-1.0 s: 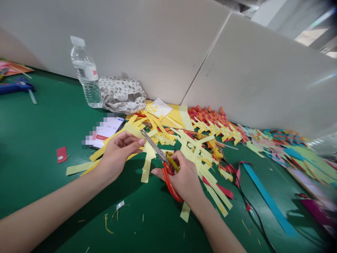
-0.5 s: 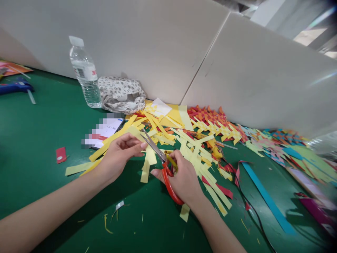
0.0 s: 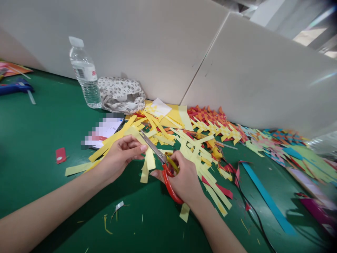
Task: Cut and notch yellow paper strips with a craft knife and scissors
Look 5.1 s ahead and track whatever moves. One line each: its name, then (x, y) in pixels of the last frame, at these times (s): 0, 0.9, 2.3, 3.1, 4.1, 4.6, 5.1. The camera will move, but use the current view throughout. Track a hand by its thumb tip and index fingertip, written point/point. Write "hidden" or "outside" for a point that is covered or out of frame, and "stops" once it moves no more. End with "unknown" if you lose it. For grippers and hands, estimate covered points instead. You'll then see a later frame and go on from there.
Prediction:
red and yellow handled scissors: (164, 160) (184, 148) (185, 149) (185, 149) (188, 150) (192, 149) (198, 148)
pale yellow paper strip: (140, 138) (148, 152) (159, 171) (161, 168) (159, 173) (163, 173) (174, 174)
left hand: (148, 148)/(144, 144) (150, 154)/(147, 145) (161, 180)/(162, 174) (159, 178)/(161, 164) (161, 178)/(159, 172) (162, 179)/(158, 183) (163, 188)/(162, 180)
right hand: (155, 172)/(171, 168) (181, 154)/(188, 149) (167, 154)/(181, 152) (167, 157)/(182, 151) (168, 157)/(181, 153) (173, 154)/(186, 152) (178, 152)/(187, 151)

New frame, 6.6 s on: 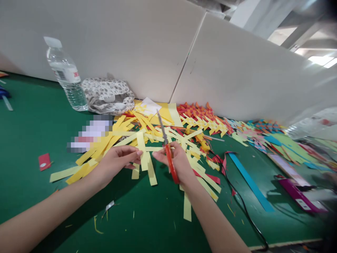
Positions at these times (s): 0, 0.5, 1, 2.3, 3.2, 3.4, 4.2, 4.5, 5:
red and yellow handled scissors: (167, 145) (159, 151) (156, 154) (155, 157) (155, 156) (155, 156) (161, 150) stops
pale yellow paper strip: (142, 151) (142, 149) (123, 134) (125, 135) (125, 135) (125, 135) (130, 140) (140, 149) (133, 138)
left hand: (144, 152)/(142, 154) (145, 158)/(141, 158) (135, 142)/(132, 143) (136, 146)/(134, 146) (136, 146)/(133, 147) (136, 146)/(133, 147) (140, 150)/(137, 151) (146, 160)/(141, 159) (141, 150)/(137, 150)
right hand: (155, 154)/(166, 150) (146, 162)/(158, 154) (150, 164)/(159, 152) (147, 166)/(159, 158) (145, 166)/(161, 160) (146, 167)/(161, 160) (151, 157)/(165, 157) (146, 166)/(158, 155) (149, 162)/(160, 153)

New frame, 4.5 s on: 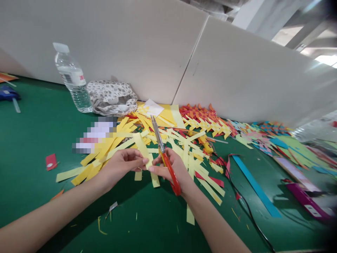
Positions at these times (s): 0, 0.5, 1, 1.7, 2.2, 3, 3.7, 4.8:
red and yellow handled scissors: (163, 153) (163, 152) (159, 156) (157, 156) (157, 156) (181, 145) (182, 149) (183, 150)
pale yellow paper strip: (143, 150) (136, 139) (116, 130) (120, 132) (119, 132) (146, 141) (165, 155) (166, 159)
left hand: (149, 162)/(144, 161) (144, 152)/(140, 151) (136, 142)/(133, 141) (138, 145)/(135, 144) (139, 144)/(136, 145) (148, 152)/(145, 153) (167, 168)/(162, 164) (166, 176)/(159, 167)
right hand: (148, 168)/(160, 157) (152, 164)/(162, 155) (151, 167)/(161, 155) (150, 170)/(159, 155) (149, 169)/(160, 156) (170, 146)/(172, 156) (165, 158)/(175, 153) (167, 157)/(178, 152)

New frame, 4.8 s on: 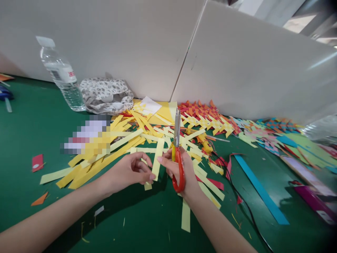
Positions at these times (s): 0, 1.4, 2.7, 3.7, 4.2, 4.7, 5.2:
red and yellow handled scissors: (176, 149) (158, 159) (158, 159) (172, 151) (179, 148) (177, 148) (175, 152)
pale yellow paper strip: (157, 160) (143, 153) (144, 156) (155, 157) (160, 154) (158, 155) (156, 155)
left hand: (156, 178)/(150, 168) (140, 145)/(138, 146) (143, 148)/(141, 149) (135, 146)/(136, 137) unknown
right hand: (158, 157)/(171, 152) (150, 175)/(162, 157) (148, 173)/(165, 164) (154, 165)/(167, 158) (159, 160)/(173, 155) (157, 162)/(171, 156) (156, 165)/(169, 158)

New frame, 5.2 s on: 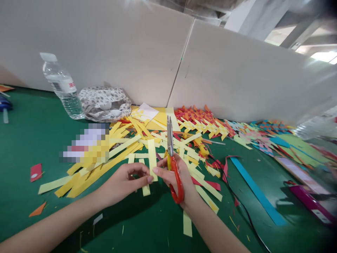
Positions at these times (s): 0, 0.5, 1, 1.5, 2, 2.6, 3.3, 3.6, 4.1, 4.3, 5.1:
red and yellow handled scissors: (171, 156) (160, 163) (156, 164) (156, 165) (155, 164) (155, 165) (155, 165) (155, 165) (155, 165) (156, 164) (171, 155)
pale yellow paper strip: (153, 160) (130, 141) (121, 137) (121, 137) (122, 137) (123, 138) (123, 138) (122, 139) (121, 139) (124, 140) (154, 180)
left hand: (154, 177)/(151, 181) (140, 157)/(138, 161) (136, 154)/(134, 157) (135, 155)/(135, 157) (134, 155)/(134, 158) (135, 154)/(136, 157) (136, 155)/(137, 157) (136, 155)/(135, 159) (137, 154)/(135, 161) (137, 155)/(135, 160) (152, 201)/(148, 201)
right hand: (153, 170)/(166, 162) (149, 179)/(162, 160) (147, 179)/(161, 162) (148, 179)/(160, 162) (147, 180)/(160, 163) (147, 179)/(160, 163) (146, 178)/(160, 165) (145, 177)/(160, 166) (145, 178)/(162, 170) (146, 175)/(164, 171) (153, 170)/(163, 163)

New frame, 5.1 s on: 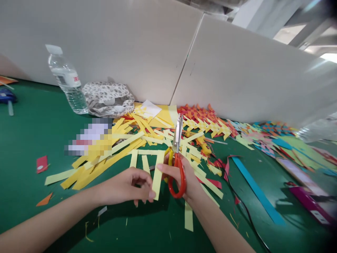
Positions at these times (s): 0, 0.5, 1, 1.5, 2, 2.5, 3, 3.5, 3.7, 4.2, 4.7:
red and yellow handled scissors: (175, 153) (186, 148) (179, 153) (170, 160) (164, 158) (158, 161) (159, 162) (165, 162) (162, 159) (158, 161) (158, 162)
pale yellow paper strip: (158, 176) (153, 157) (148, 155) (145, 156) (131, 140) (135, 145) (136, 142) (145, 156) (142, 155) (135, 146) (135, 147)
left hand: (156, 196)/(152, 196) (142, 153)/(138, 155) (149, 161)/(148, 160) (151, 161)/(148, 166) (143, 152)/(138, 154) (144, 157)/(142, 152) (142, 153)/(140, 154) (149, 160)/(147, 164) (144, 154)/(141, 157) (139, 153)/(137, 150) (140, 152)/(137, 150)
right hand: (157, 166)/(167, 160) (166, 157)/(175, 154) (158, 165)/(171, 157) (151, 173)/(166, 162) (156, 170)/(166, 155) (153, 175)/(162, 161) (152, 173)/(163, 162) (149, 175)/(160, 163) (152, 172)/(162, 162) (151, 175)/(162, 161) (150, 175)/(163, 165)

